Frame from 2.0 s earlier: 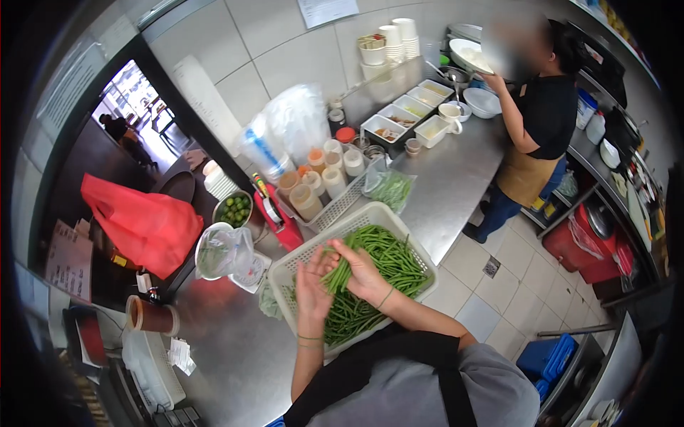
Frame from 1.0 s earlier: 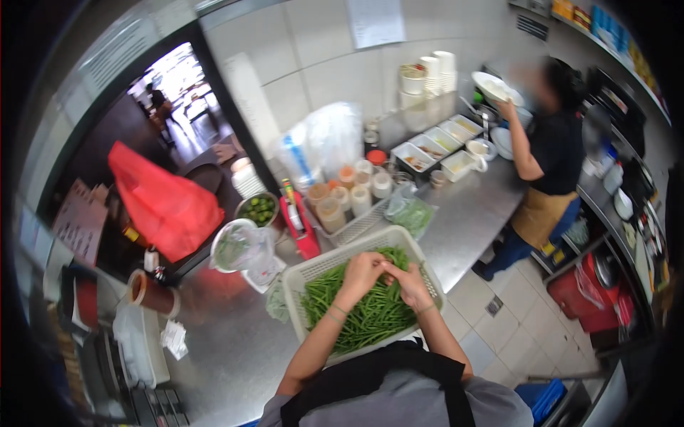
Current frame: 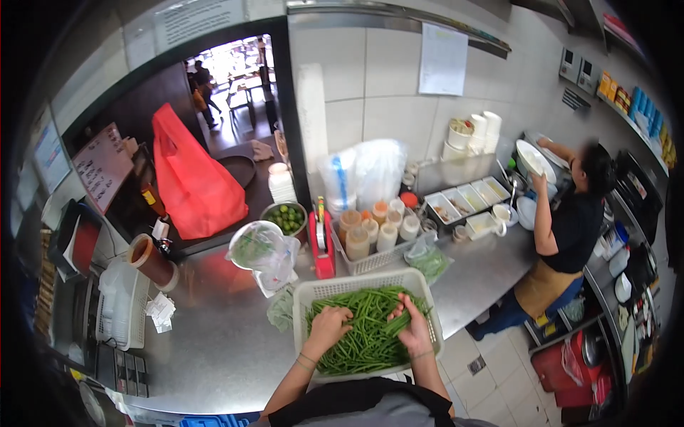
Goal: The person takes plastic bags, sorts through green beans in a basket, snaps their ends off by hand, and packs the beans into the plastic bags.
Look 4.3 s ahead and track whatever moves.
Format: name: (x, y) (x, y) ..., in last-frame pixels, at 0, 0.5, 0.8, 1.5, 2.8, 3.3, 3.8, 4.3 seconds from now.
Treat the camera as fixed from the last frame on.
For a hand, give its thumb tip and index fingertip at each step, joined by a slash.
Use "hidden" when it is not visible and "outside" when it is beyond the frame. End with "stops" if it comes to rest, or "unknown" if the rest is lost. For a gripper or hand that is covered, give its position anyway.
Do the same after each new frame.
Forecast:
clear plastic bag of green beans: (262, 250) (262, 250) (262, 250) (325, 284) (270, 247) (276, 252) stops
handful of green beans: (404, 317) (365, 330) (377, 323) (408, 284) hidden hidden hidden hidden
left hand: (348, 327)/(346, 322) (360, 317)/(357, 307) (289, 282)/(281, 265) (315, 291)/(318, 246) (260, 261)/(270, 233) (324, 350)/(343, 329) (314, 336)/(323, 329) (348, 323)/(350, 305)
right hand: (408, 297)/(399, 295) (372, 306)/(361, 306) (384, 302)/(379, 301) (419, 265)/(411, 264) (409, 304)/(408, 301) (392, 327)/(392, 322) (388, 330)/(388, 325) (357, 333)/(357, 305)

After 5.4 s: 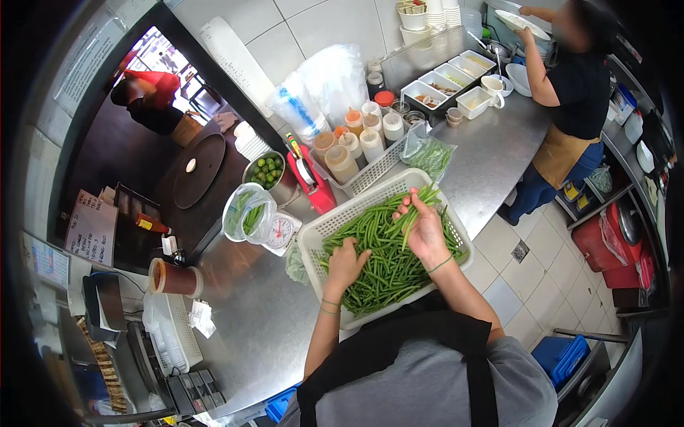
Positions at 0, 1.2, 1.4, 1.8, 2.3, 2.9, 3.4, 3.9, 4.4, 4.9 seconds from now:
handful of green beans: (415, 211) (384, 243) (387, 238) (400, 228) (398, 232) (397, 234) (379, 250) (384, 241) (373, 243) (389, 238)
left hand: (369, 252)/(354, 243) (379, 242)/(370, 214) (381, 241)/(372, 217) (358, 228)/(354, 218) (352, 243)/(352, 250) (366, 235)/(357, 230) (345, 236)/(338, 243) (363, 260)/(360, 252) (341, 241)/(361, 226) (248, 219)/(231, 198)
right hand: (415, 193)/(411, 188) (372, 221)/(367, 228) (391, 205)/(385, 215) (406, 196)/(399, 202) (397, 202)/(393, 206) (394, 206)/(391, 208) (372, 223)/(365, 223) (387, 211)/(381, 214) (377, 216)/(375, 214) (396, 207)/(391, 208)

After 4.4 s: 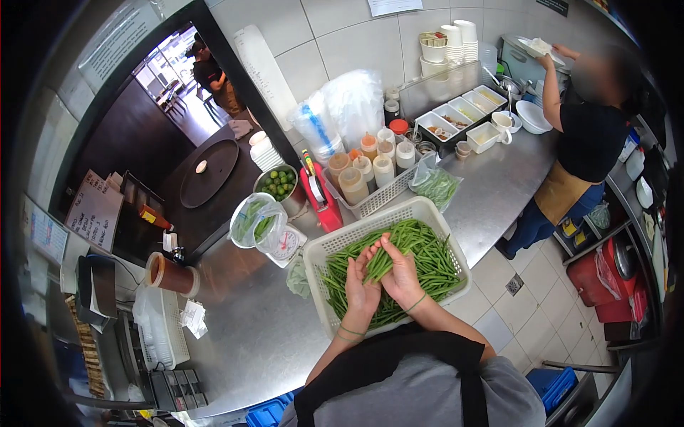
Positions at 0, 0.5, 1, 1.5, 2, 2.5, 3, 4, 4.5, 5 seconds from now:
clear plastic bag of green beans: (259, 223) (260, 216) (363, 259) (352, 258) (347, 258) (333, 258) (235, 197) (259, 227) stops
handful of green beans: (378, 264) (395, 260) (434, 205) (351, 258) hidden hidden hidden hidden hidden hidden
left hand: (348, 259)/(367, 247) (259, 227)/(245, 204) (339, 266)/(323, 212) (345, 279)/(335, 220) (333, 283)/(334, 234) (292, 248)/(302, 237) (216, 194)/(220, 180) (343, 299)/(351, 282) (325, 278)/(333, 269) (334, 273)/(337, 262)
right hand: (385, 238)/(384, 236) (404, 231)/(399, 232) (431, 186)/(425, 183) (364, 259)/(357, 244) (370, 258)/(367, 244) (345, 239)/(338, 236) (399, 232)/(393, 225) (392, 257)/(390, 248) (394, 257)/(392, 249) (366, 292)/(359, 265)

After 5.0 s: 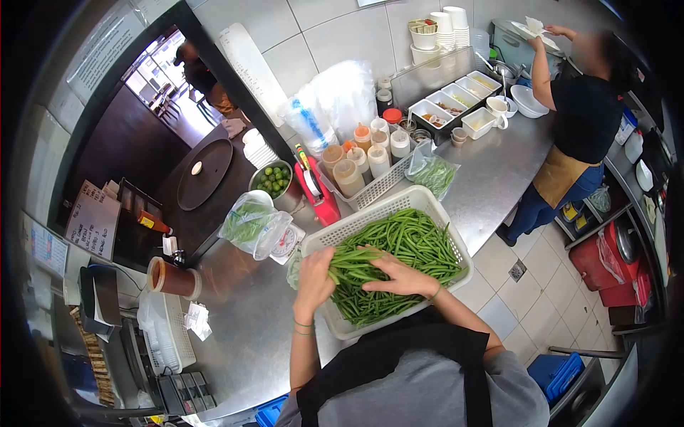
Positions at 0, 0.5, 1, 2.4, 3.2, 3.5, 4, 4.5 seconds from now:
clear plastic bag of green beans: (254, 225) (254, 225) (254, 225) (308, 236) (260, 210) (259, 216) (241, 201) (296, 236)
handful of green beans: (353, 265) (393, 224) (399, 234) hidden hidden hidden hidden hidden
left hand: (332, 267)/(335, 257) (346, 283)/(345, 250) (261, 244)/(256, 233) (290, 246)/(290, 195) (256, 226)/(257, 201) (273, 249)/(274, 226) (239, 210)/(224, 191) (282, 242)/(265, 202)
right hand: (366, 286)/(358, 258) (391, 214)/(378, 217) (392, 223)/(384, 223) (333, 237)/(320, 225) (437, 228)/(431, 214) (427, 233)/(421, 222) (388, 280)/(390, 277) (388, 274)/(388, 269)

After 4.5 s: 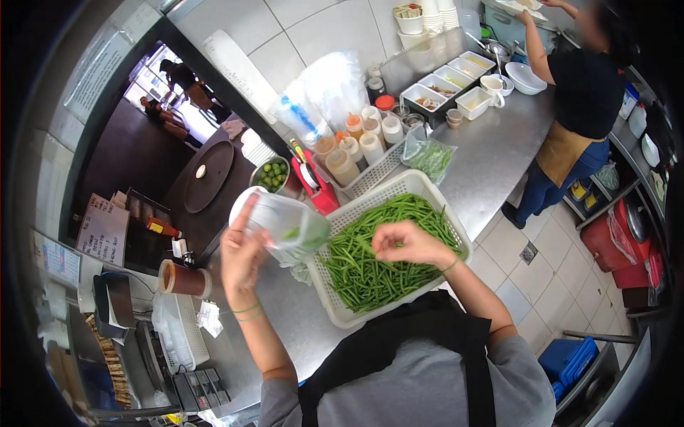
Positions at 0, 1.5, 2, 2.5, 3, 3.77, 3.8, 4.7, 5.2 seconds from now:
clear plastic bag of green beans: (289, 227) (260, 212) (261, 212) (251, 220) (293, 242) (331, 259) (338, 256) (441, 156) (441, 156)
single green bean: hidden hidden hidden (357, 245) (350, 206) hidden hidden hidden hidden
left hand: (270, 232)/(254, 196) (273, 251)/(265, 220) (274, 245)/(264, 217) (220, 215)/(207, 193) (278, 248)/(259, 211) (313, 273)/(308, 230) (312, 274)/(307, 232) (321, 275)/(295, 259) (318, 278)/(296, 265)
right hand: (379, 259)/(379, 254) (401, 213)/(395, 201) (397, 212)/(393, 203) (365, 245)/(360, 246) (362, 213)/(359, 210) (356, 257)/(343, 250) (360, 247)/(346, 241) (365, 119)/(359, 107) (287, 95)/(280, 91)

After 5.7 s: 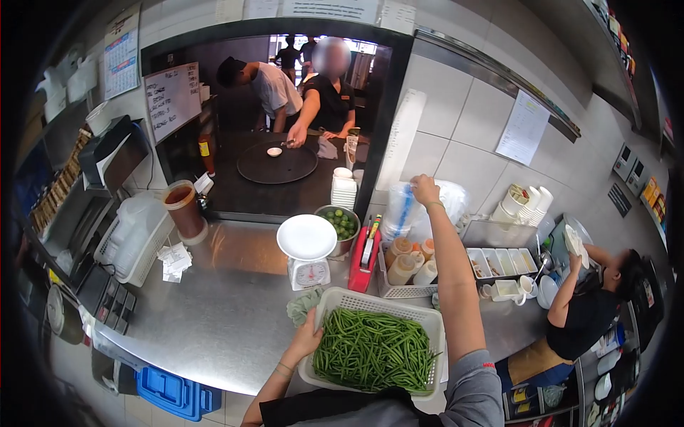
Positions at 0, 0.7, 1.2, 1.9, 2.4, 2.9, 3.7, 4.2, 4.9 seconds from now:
left hand: (321, 328)/(313, 305) (292, 233)/(294, 234) (274, 165)/(266, 159) (252, 184)/(243, 188) (260, 205)/(258, 206) (247, 202)/(243, 203) unknown
right hand: (414, 187)/(412, 186) (392, 252)/(387, 240) (470, 345)/(467, 343) (461, 332)/(457, 331) (468, 344)/(463, 344) (470, 346)/(466, 347) unknown

